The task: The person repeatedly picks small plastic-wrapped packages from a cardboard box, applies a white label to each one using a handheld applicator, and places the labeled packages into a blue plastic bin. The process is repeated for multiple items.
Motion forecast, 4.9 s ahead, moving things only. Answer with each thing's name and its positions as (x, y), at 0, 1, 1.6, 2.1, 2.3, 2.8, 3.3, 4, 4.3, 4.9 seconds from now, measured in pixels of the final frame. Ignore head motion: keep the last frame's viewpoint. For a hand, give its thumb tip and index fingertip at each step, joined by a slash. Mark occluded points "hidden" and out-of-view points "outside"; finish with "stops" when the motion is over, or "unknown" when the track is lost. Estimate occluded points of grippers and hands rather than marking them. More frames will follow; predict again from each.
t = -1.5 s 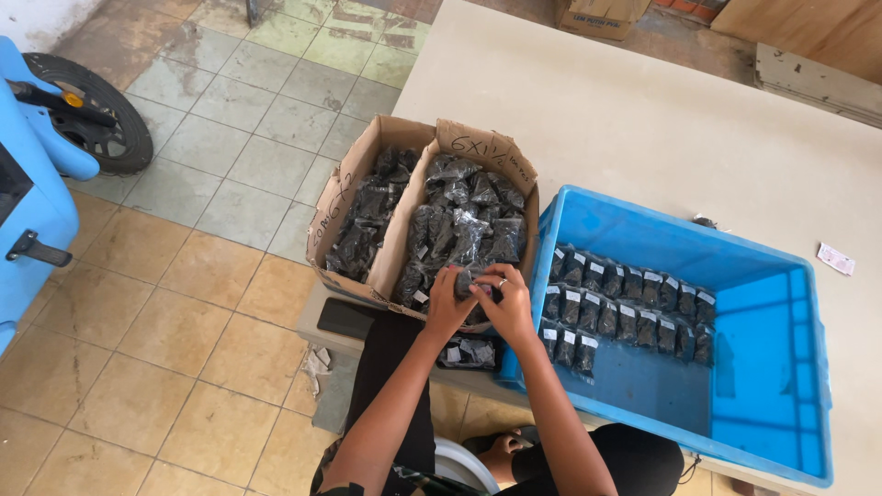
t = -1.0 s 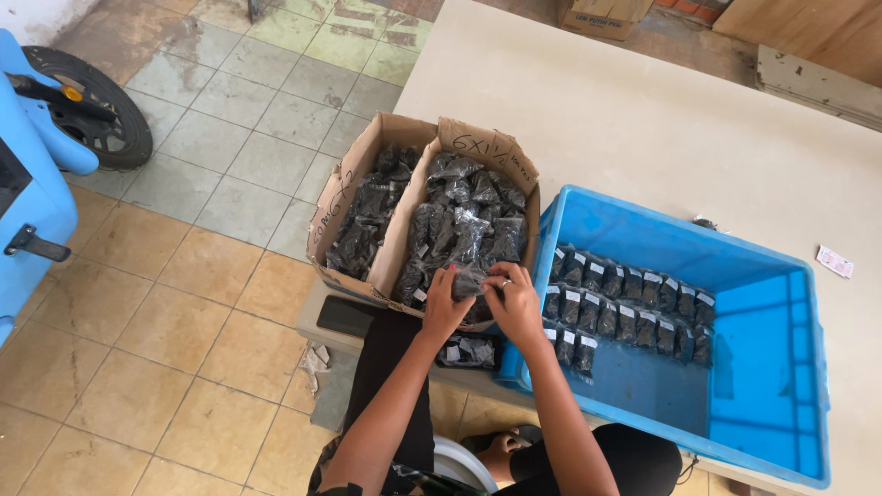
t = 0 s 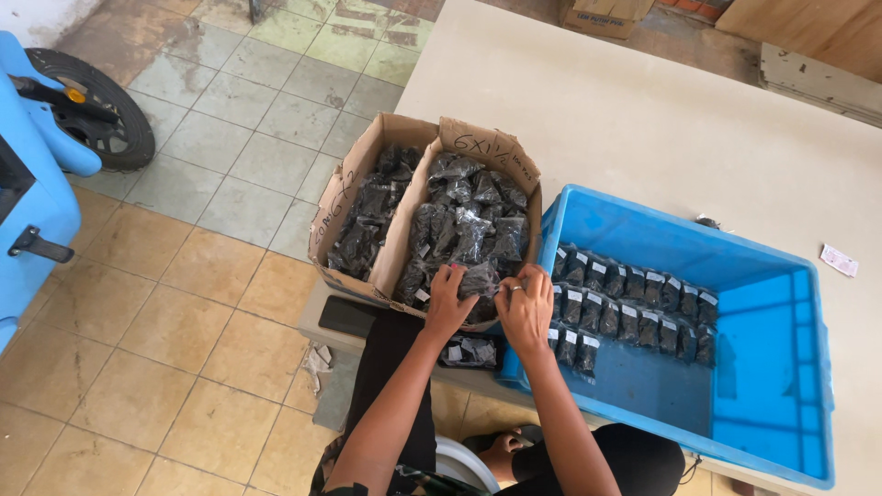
small clear bag of black screws: (478, 282) (474, 284) (472, 288) (476, 293) (476, 292) (474, 291) (473, 294) (454, 297) (445, 286) (471, 268)
left hand: (478, 292)/(469, 274) (474, 294)/(469, 271) (474, 299)/(469, 275) (476, 305)/(478, 275) (475, 304)/(478, 272) (473, 306)/(470, 273) (477, 304)/(475, 278) (443, 284)/(454, 291) (430, 272)/(442, 275) (458, 246)/(468, 251)
right hand: (503, 287)/(507, 288) (484, 281)/(490, 281) (484, 284)/(488, 285) (480, 287)/(491, 288) (482, 291)/(490, 291) (489, 285)/(495, 287) (491, 287)/(490, 293) (505, 271)/(508, 273) (480, 321)/(486, 327) (453, 287)/(473, 249)

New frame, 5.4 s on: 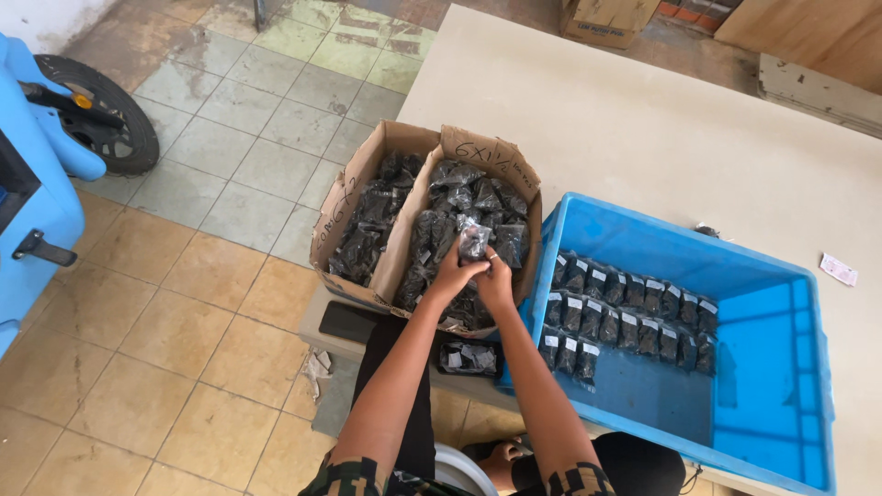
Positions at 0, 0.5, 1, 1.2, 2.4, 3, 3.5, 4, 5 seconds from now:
small clear bag of black screws: (473, 244) (468, 266) (468, 272) (464, 274) (430, 250) (431, 257) (447, 273) (456, 283) (455, 292)
small white paper label: hidden hidden hidden hidden hidden (448, 293) (472, 294) (475, 266) (467, 289)
left hand: (489, 259)/(474, 227) (480, 273)/(471, 246) (470, 293)/(475, 264) (465, 297)/(471, 260) (434, 276)/(436, 248) (435, 280)/(437, 253) (451, 292)/(457, 265) (454, 305)/(464, 276) (460, 312)/(470, 290)
right hand: (471, 265)/(476, 242) (471, 273)/(472, 270) (471, 278)/(478, 271) (482, 261)/(497, 263) (424, 314)/(426, 313) (442, 299)/(445, 287) (468, 299)/(471, 306) (479, 274)/(488, 236) (454, 305)/(467, 294)

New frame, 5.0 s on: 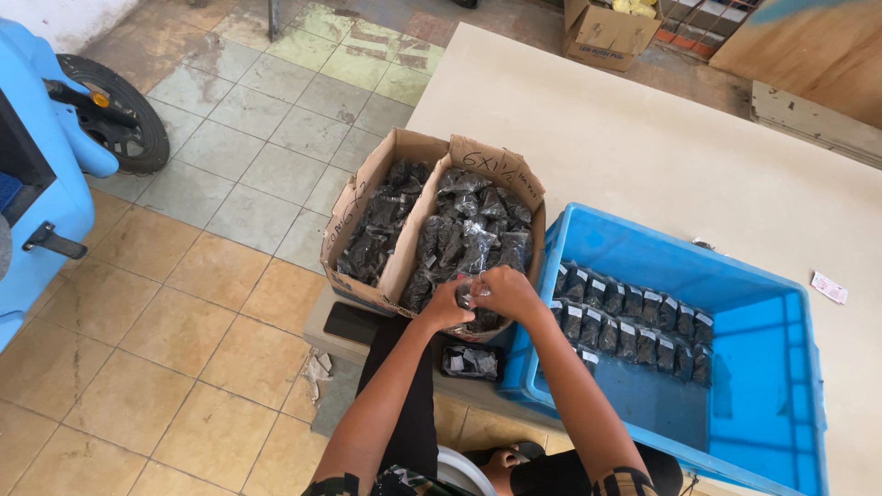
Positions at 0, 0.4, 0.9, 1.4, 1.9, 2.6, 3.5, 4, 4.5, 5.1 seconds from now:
left hand: (471, 315)/(481, 293) (475, 321)/(479, 300) (473, 309)/(480, 278) (472, 307)/(474, 285) (469, 305)/(473, 285) (476, 262)/(474, 266) (467, 263)/(463, 277) (488, 274)/(483, 272) (487, 272)/(472, 284) (473, 267)/(448, 280)
right hand: (466, 307)/(478, 297) (468, 302)/(475, 297) (470, 285)/(475, 281) (471, 288)/(476, 285) (483, 290)/(479, 272) (495, 273)/(494, 261) (488, 271)/(484, 272) (500, 273)/(493, 274) (494, 278)/(489, 274) (488, 273)/(487, 271)

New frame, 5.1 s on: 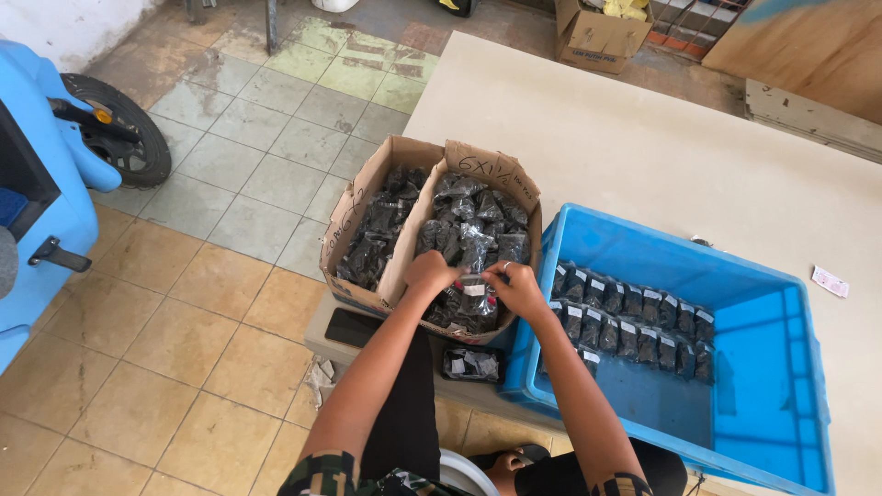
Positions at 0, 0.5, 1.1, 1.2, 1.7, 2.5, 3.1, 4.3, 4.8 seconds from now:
small clear bag of black screws: (474, 293) (482, 296) (454, 280) (444, 278) (436, 281) (494, 274) (497, 277) (496, 275) (502, 288)
pink and silver stapler: (474, 293) (474, 293) (474, 293) (474, 293) (468, 278) (518, 245) (512, 245) (532, 254) (538, 280)
small white paper label: (474, 289) (482, 291) (458, 282) (448, 280) (440, 281) (497, 276) hidden (496, 270) (503, 281)
left hand: (469, 269)/(445, 283) (487, 279)/(486, 279) (457, 266)/(461, 270) (447, 262)/(451, 266) (439, 264)/(444, 269) (498, 260)/(498, 265) (503, 267)/(499, 274) (487, 258)/(493, 248) (486, 271)/(490, 269)
right hand: (484, 275)/(483, 273) (491, 277)/(489, 275) (490, 250)/(482, 267) (481, 264)/(480, 266) (472, 296)/(471, 275) (552, 229)/(523, 235) (544, 240)/(519, 248) (502, 255)/(517, 260) (508, 267)/(523, 271)

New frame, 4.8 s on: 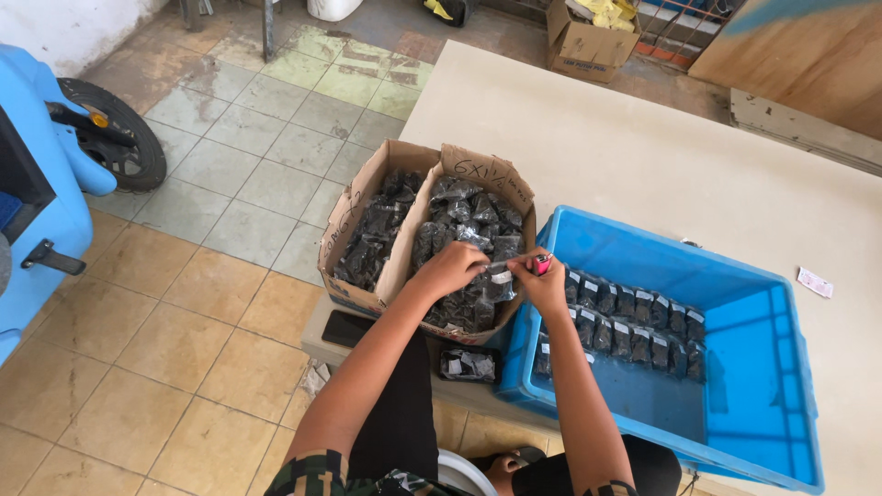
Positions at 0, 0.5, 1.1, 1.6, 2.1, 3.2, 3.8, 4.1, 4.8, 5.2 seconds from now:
small clear bag of black screws: (500, 284) (495, 289) (490, 279) (498, 282) (493, 276) (489, 280) (459, 275) (457, 273) (479, 277) (484, 282)
pink and silver stapler: (539, 265) (533, 272) (530, 262) (523, 251) (503, 263) (519, 257) (470, 299) (442, 313) stops
small white paper label: (502, 277) (496, 286) (492, 274) (502, 277) hidden (492, 275) (461, 265) (458, 263) (481, 270) (487, 275)
left hand: (485, 267)/(488, 266) (487, 277)/(482, 281) (487, 253)/(482, 259) (495, 254)/(492, 261) (488, 265)/(488, 270) (491, 259)/(489, 265) (454, 245)/(449, 251) (448, 240)/(445, 246) (483, 273)/(475, 266) (485, 280)/(470, 265)
right hand: (506, 264)/(520, 267) (502, 272)/(523, 278) (501, 260)/(519, 265) (557, 226)/(526, 235) (521, 240)/(504, 250) (564, 232)/(526, 245) (469, 284)/(473, 276) (483, 266)/(473, 263) (478, 285)/(488, 267) (488, 289)/(495, 273)

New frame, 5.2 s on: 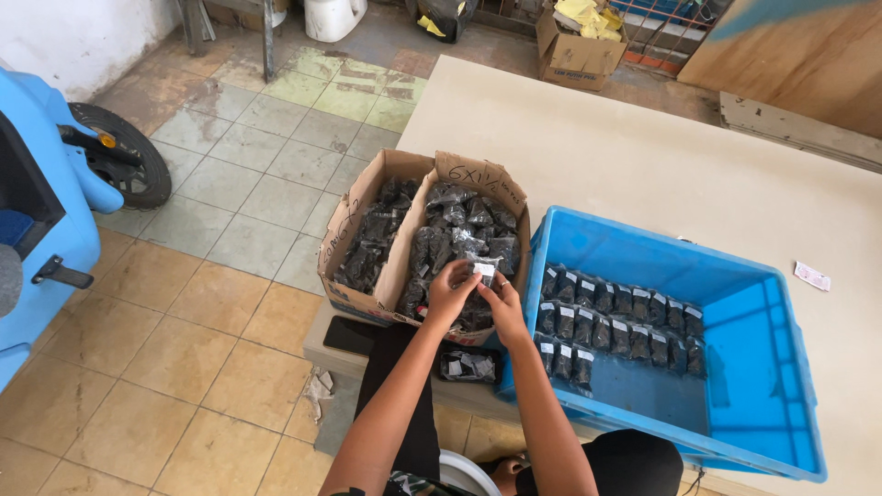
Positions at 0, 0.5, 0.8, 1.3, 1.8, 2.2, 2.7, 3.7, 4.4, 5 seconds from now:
small clear bag of black screws: (482, 280) (562, 300) (627, 332) (613, 370) (603, 372) stops
small white paper label: (484, 270) (571, 293) (640, 320) (623, 352) (610, 353) (607, 353) (598, 346) (570, 328) stops
left hand: (482, 276)/(468, 262) (551, 298)/(556, 293) (618, 330)/(623, 323) (625, 358)/(619, 362) (636, 354)/(614, 365) (625, 348)/(612, 357) (604, 308)/(617, 309) (421, 277)/(416, 273) (421, 277)/(415, 274) (414, 273)/(413, 273)
right hand: (486, 286)/(493, 271) (554, 310)/(573, 287) (628, 330)/(642, 321) (614, 361)/(620, 354) (607, 363)/(607, 363) (605, 367)/(604, 364) (607, 303)/(608, 315) (456, 318)/(460, 321) (450, 328)/(454, 324) (432, 324)/(443, 319)

